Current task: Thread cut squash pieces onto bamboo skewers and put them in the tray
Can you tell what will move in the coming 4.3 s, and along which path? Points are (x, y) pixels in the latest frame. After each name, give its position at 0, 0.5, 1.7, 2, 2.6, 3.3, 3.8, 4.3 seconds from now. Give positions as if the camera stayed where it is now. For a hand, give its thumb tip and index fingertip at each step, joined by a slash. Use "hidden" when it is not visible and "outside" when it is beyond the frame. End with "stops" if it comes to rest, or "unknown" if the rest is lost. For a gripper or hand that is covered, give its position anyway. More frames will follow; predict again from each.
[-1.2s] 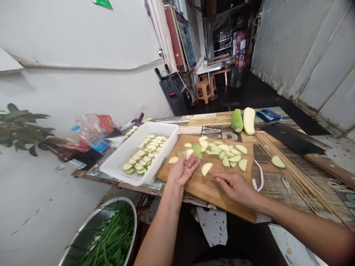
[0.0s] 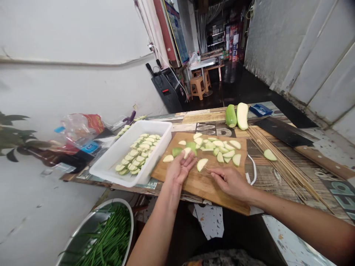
bamboo skewer with squash slices: (202, 165) (202, 164) (228, 126) (227, 131) (200, 164) stops
half-moon squash slice: (187, 152) (191, 154) (226, 120) (223, 126) (196, 160) stops
left hand: (184, 152)/(185, 152) (189, 153)/(190, 152) (213, 160)/(210, 161) (222, 160)/(219, 160) (179, 154)/(176, 152) stops
right hand: (212, 174)/(205, 174) (213, 173)/(205, 172) (235, 144)/(226, 142) (234, 146)/(225, 144) (214, 174)/(205, 174) stops

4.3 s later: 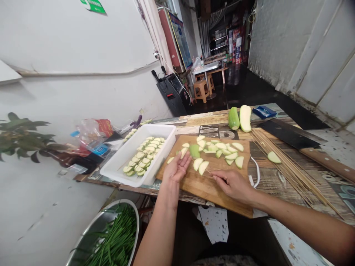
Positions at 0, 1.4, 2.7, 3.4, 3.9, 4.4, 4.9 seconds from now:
bamboo skewer with squash slices: (202, 167) (202, 166) (239, 120) (206, 155) (200, 166) stops
half-moon squash slice: (197, 163) (198, 163) (238, 118) (203, 152) (197, 165) stops
half-moon squash slice: (184, 152) (187, 153) (235, 112) (197, 149) (192, 161) (193, 160) (194, 159)
left hand: (182, 154)/(181, 152) (185, 151)/(187, 151) (237, 162)/(241, 161) (184, 151)/(186, 151) (180, 152)/(183, 151) (182, 152)/(184, 150) (185, 151)/(186, 149)
right hand: (215, 177)/(207, 177) (215, 176)/(206, 175) (249, 137)/(240, 136) (222, 167)/(214, 168) (216, 178)/(208, 176) stops

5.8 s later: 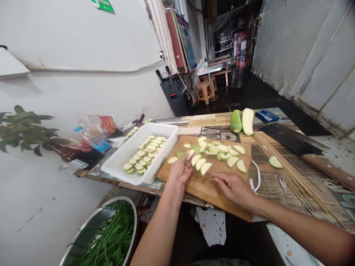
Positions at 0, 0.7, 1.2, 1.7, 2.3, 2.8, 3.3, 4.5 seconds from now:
bamboo skewer with squash slices: (203, 166) (204, 158) (206, 153) (188, 145) (136, 144) (140, 146) (138, 145) hidden
half-moon squash slice: (200, 164) (203, 157) (204, 151) (186, 144) (130, 145) hidden hidden hidden
half-moon squash slice: (195, 160) (199, 152) (200, 146) (181, 140) (126, 145) hidden hidden hidden
half-moon squash slice: (190, 154) (195, 148) (196, 141) (176, 137) (122, 145) hidden hidden hidden
left hand: (189, 153)/(191, 151) (193, 152)/(199, 151) (209, 156)/(209, 156) (199, 168)/(203, 168) (198, 171)/(203, 176) (198, 172)/(204, 174) (198, 172)/(204, 173) (244, 170)/(236, 164)
right hand: (216, 179)/(208, 177) (219, 173)/(211, 172) (219, 173)/(212, 167) (203, 161)/(201, 163) (147, 144)/(147, 146) (154, 145)/(151, 146) unknown

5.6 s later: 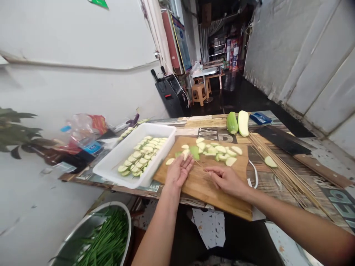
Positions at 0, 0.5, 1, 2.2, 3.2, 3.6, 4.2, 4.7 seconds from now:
half-moon squash slice: (185, 154) (185, 155) (186, 155) (189, 154) (192, 154) (193, 154) (194, 155) (200, 157)
left hand: (185, 155)/(185, 154) (183, 155)/(184, 153) (183, 155)/(183, 154) (188, 153)/(189, 152) (190, 152)/(191, 152) (190, 153)/(191, 153) (192, 153)/(192, 153) (197, 155)/(199, 155)
right hand: (209, 174)/(202, 171) (211, 176)/(204, 173) (211, 175)/(204, 172) (211, 174)/(205, 174) (212, 173)/(204, 175) (212, 174)/(204, 176) (211, 172)/(206, 177) (209, 169)/(208, 175)

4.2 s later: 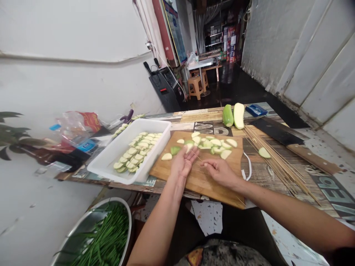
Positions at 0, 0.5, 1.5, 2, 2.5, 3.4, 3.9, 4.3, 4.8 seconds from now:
bamboo skewer with squash slices: (201, 160) (200, 156) (252, 118) (267, 127) (259, 129) (203, 160) stops
half-moon squash slice: (189, 149) (194, 150) (256, 123) (268, 131) (261, 134) (207, 162) stops
half-moon squash slice: hidden hidden hidden hidden (219, 135) (179, 142) stops
left hand: (187, 147)/(187, 146) (192, 149)/(194, 148) (229, 157)/(232, 153) (235, 148)/(236, 149) (219, 135)/(219, 131) (178, 144)/(178, 144) (177, 143)/(178, 143) (178, 143)/(178, 144) (181, 143)/(179, 145)
right hand: (205, 165)/(201, 170) (204, 161)/(202, 168) (261, 130)/(251, 131) (270, 138)/(262, 139) (263, 140)/(254, 143) (213, 166)/(208, 171) stops

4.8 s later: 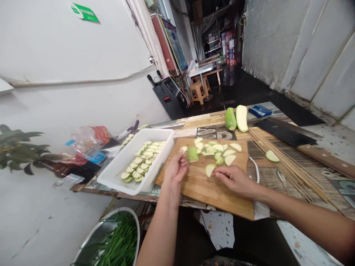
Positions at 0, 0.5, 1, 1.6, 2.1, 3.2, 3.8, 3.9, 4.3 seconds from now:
bamboo skewer with squash slices: (206, 168) (206, 167) (206, 166) (206, 166) (207, 164) (272, 147) (217, 165) (210, 166) (208, 170)
half-moon squash slice: (210, 170) (210, 169) (210, 169) (210, 169) (210, 167) (277, 150) (220, 168) (213, 168) (211, 171)
half-moon squash slice: (184, 150) (184, 150) (185, 150) (187, 151) (191, 152) (270, 143) (214, 163) (207, 165) (205, 168)
left hand: (183, 151)/(182, 153) (183, 148)/(183, 151) (184, 149)/(186, 149) (185, 150)/(187, 149) (189, 150)/(191, 150) (237, 162)/(230, 160) (189, 152)/(189, 152) (184, 153)/(185, 152) (181, 153)/(182, 151)
right hand: (217, 174)/(214, 180) (217, 173)/(214, 180) (216, 172)/(215, 181) (217, 173)/(215, 180) (217, 171)/(216, 180) (283, 158)/(271, 159) (228, 172)/(223, 178) (220, 173)/(216, 179) (218, 175)/(216, 182)

